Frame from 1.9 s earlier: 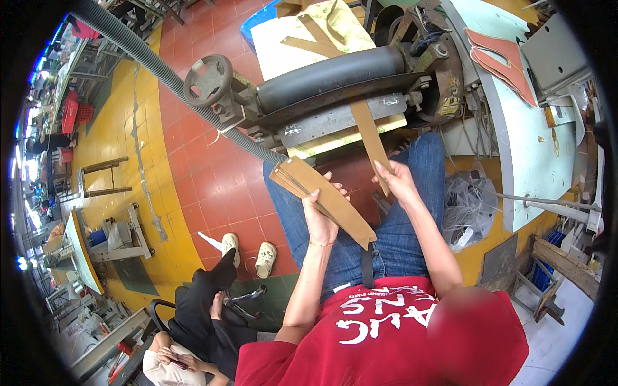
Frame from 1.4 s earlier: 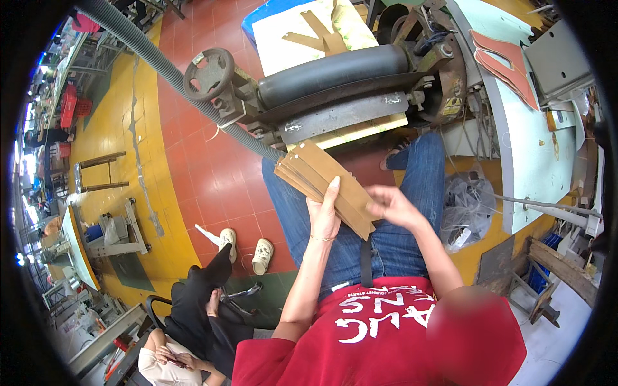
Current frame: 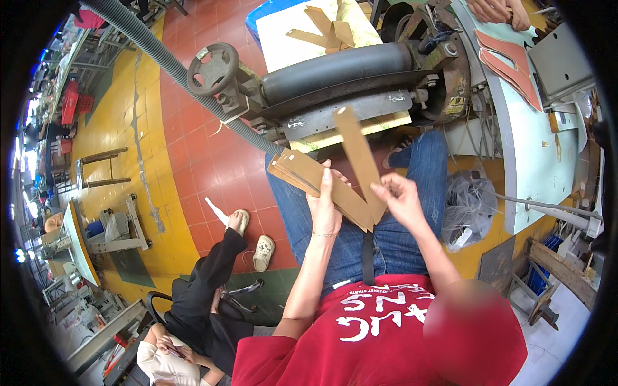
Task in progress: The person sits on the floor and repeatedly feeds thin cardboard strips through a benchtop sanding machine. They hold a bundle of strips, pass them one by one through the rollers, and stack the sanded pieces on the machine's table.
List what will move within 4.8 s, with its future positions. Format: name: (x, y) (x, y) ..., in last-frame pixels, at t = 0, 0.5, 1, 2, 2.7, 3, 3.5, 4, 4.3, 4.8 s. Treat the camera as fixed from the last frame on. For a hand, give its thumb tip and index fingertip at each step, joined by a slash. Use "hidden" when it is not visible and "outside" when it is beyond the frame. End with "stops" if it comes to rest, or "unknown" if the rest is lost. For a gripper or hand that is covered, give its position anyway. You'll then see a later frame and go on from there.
small stack of brown strips: (319, 187) (321, 188) (312, 183) (312, 182) (319, 192) (319, 181) (312, 195) (309, 185) (308, 192) (304, 184)
brown cardboard strip: (360, 162) (359, 109) (359, 109) hidden hidden hidden hidden hidden hidden hidden
brown cardboard strip: hidden (342, 185) (345, 181) (321, 28) hidden hidden hidden hidden hidden hidden
brown cardboard strip: hidden hidden hidden (340, 179) (363, 125) hidden hidden hidden hidden hidden
brown cardboard strip: hidden hidden hidden hidden hidden (337, 180) (365, 150) hidden hidden hidden
brown cardboard strip: hidden hidden hidden hidden hidden hidden hidden (333, 175) (365, 147) (360, 105)
left hand: (328, 174)/(329, 163) (329, 176)/(326, 166) (335, 173)/(325, 161) (331, 174)/(324, 164) (309, 181)/(322, 166) (333, 174)/(329, 163) (290, 183)/(309, 167) (322, 173)/(319, 164) (291, 181)/(308, 166) (322, 176)/(320, 166)
right hand: (372, 187)/(376, 187) (374, 130)/(387, 128) (365, 193)/(366, 179) (373, 169)/(374, 157) (368, 125)/(364, 121) (363, 203)/(359, 189) (376, 160)/(373, 162) (362, 208)/(361, 199) (380, 165)/(376, 168) (381, 146)/(382, 144)

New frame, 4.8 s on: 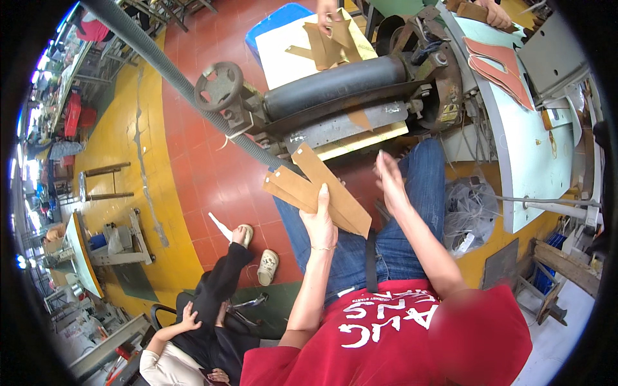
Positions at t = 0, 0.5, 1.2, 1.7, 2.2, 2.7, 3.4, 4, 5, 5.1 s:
small stack of brown strips: (307, 196) (305, 201) (310, 194) (306, 208) (315, 190) (311, 199) (310, 207) (311, 211) (356, 162) (366, 156)
brown cardboard strip: (332, 189) (364, 156) (326, 55) hidden hidden hidden hidden hidden hidden hidden
brown cardboard strip: hidden hidden (336, 186) (362, 164) (359, 118) hidden hidden hidden hidden hidden
brown cardboard strip: hidden hidden hidden hidden (323, 185) (379, 148) (383, 185) (362, 159) hidden hidden
left hand: (324, 187)/(321, 178) (302, 189)/(312, 177) (328, 186)/(334, 180) (287, 201)/(305, 180) (323, 187)/(327, 176) (293, 195)/(306, 175) (274, 200)/(288, 181) (279, 202)/(294, 185) (356, 165)/(354, 147) (358, 168)/(350, 158)
right hand: (379, 157)/(381, 155) (379, 177)/(377, 181) (364, 215)/(361, 207) (378, 182)/(376, 185) (359, 177)/(364, 163) (380, 178)/(374, 187) (393, 206)/(389, 198) (378, 184)/(373, 195) (375, 187)/(372, 194) (378, 182)/(373, 190)

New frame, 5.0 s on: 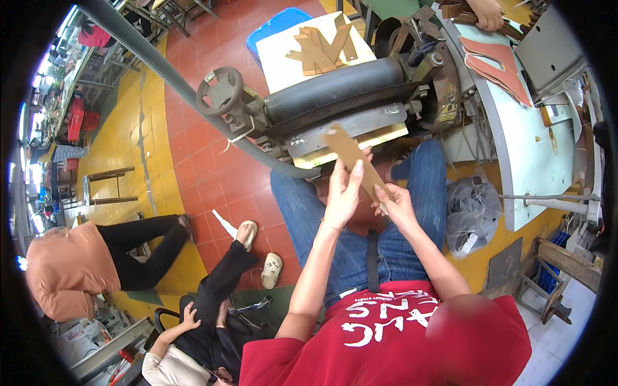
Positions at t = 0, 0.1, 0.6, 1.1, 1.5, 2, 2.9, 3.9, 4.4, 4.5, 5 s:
small stack of brown strips: (356, 164) (367, 157) (361, 132) hidden hidden hidden hidden hidden hidden hidden hidden
rubber band: hidden hidden hidden hidden hidden hidden hidden hidden (490, 241) (494, 221) (498, 117)
left hand: (356, 167)/(354, 149) (359, 169)/(351, 160) (341, 184)/(343, 182) (334, 180)/(335, 178) (329, 177)/(331, 175) (332, 186)/(332, 187) (339, 195)/(338, 194) (334, 192)/(332, 190) (349, 191)/(347, 189) (351, 189)/(350, 186) (344, 185)/(345, 183)
right hand: (376, 188)/(373, 195) (379, 183)/(374, 192) (372, 140)/(363, 142) (354, 189)/(358, 187) (405, 226)/(401, 210) (573, 215)/(574, 212) (594, 192)/(601, 191) (557, 149)/(558, 151) (501, 245)/(503, 235) (500, 184)/(498, 173) (468, 33)/(473, 25)

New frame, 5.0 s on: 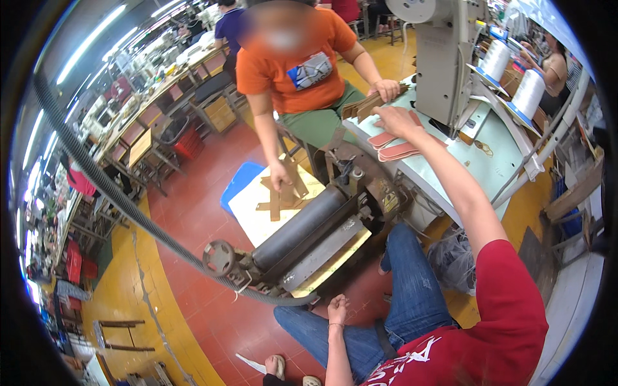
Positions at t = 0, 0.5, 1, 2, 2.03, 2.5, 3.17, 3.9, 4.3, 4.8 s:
rubber band: (423, 180) (383, 124) stops
banded bundle of brown strips: hidden hidden (523, 100) (517, 93) (517, 92) (518, 92) (540, 88) (520, 300) (459, 295) (403, 296)
left hand: (343, 297)/(343, 294) (340, 297)/(341, 298) (332, 304)/(331, 305) (333, 306)/(332, 306) (333, 307)/(332, 307) (331, 308)/(330, 308) (338, 307)/(334, 304) (482, 329)/(485, 300) (451, 311)/(407, 262) (404, 314)/(385, 294)
right hand: (376, 124)/(377, 114) (461, 279)/(449, 271) (533, 117)/(544, 103) (520, 110)/(519, 87) (520, 108)/(520, 86) (517, 104)/(519, 82) (549, 95)/(545, 81) (540, 322)/(551, 290) (463, 307)/(455, 279) (415, 308)/(412, 272)

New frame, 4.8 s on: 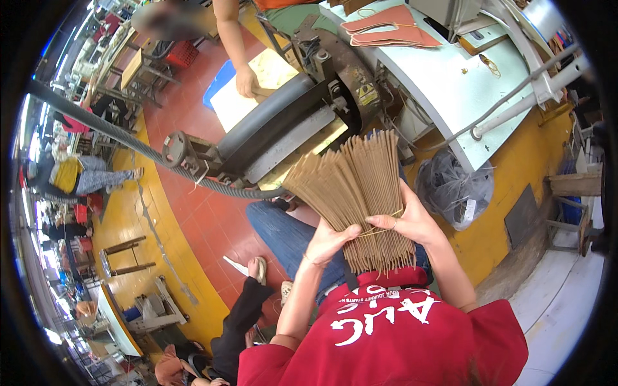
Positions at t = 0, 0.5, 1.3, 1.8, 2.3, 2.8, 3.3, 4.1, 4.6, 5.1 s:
banded bundle of brown strips: (362, 203) (380, 194) (378, 191) (338, 247) (387, 256) (547, 186) (495, 87) (487, 89) stops
thick stack of brown strips: hidden (319, 206) (337, 194) (329, 190) (330, 208) (273, 238) (315, 213) (335, 205) (358, 201) (351, 192)
left hand: (361, 225)/(348, 198) (348, 223)/(339, 204) (352, 203)/(339, 184) (344, 202)/(337, 185) (300, 202)/(315, 182) (247, 252)/(268, 206) (309, 220)/(328, 191) (346, 235)/(328, 199) (352, 203)/(339, 189) (348, 184)/(333, 182)
right hand: (372, 220)/(380, 177) (374, 213)/(373, 182) (369, 212)/(383, 181) (365, 258)/(345, 231) (408, 269)/(388, 231) (536, 186)/(545, 178) (511, 78)/(517, 75) (363, 206)/(344, 185) (380, 184)/(343, 206) (372, 184)/(344, 195)

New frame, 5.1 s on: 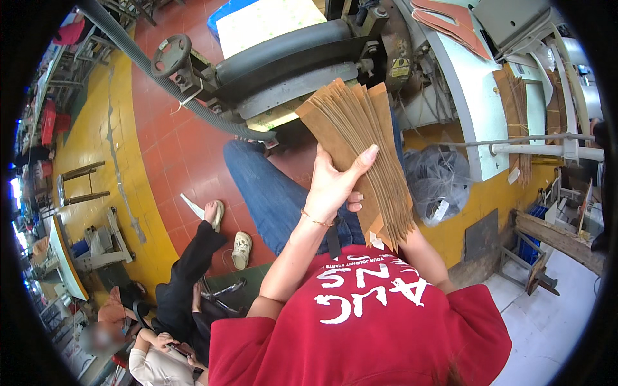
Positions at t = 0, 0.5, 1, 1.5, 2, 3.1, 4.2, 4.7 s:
thick stack of brown strips: (365, 159) (341, 168) (314, 183) (311, 175) (300, 159) (286, 168) (291, 160) (300, 164)
brown cardboard strip: hidden hidden hidden hidden (296, 152) (316, 105) (262, 11) (262, 11)
brown cardboard strip: hidden hidden hidden hidden hidden (290, 165) (317, 118) (307, 77)
left hand: (376, 150)/(347, 142) (316, 161)/(336, 143) (270, 181)/(319, 140) (276, 179)/(323, 132) (281, 160)/(306, 134) (275, 174)/(289, 148) (281, 160)/(297, 143) (296, 167)/(302, 150)
right hand: (388, 158)/(352, 159) (342, 179)/(351, 144) (340, 193)/(341, 158) (374, 324)/(381, 314) (327, 179)/(340, 161) (328, 107)/(331, 109) (333, 129)/(332, 127) (337, 120)/(345, 112)

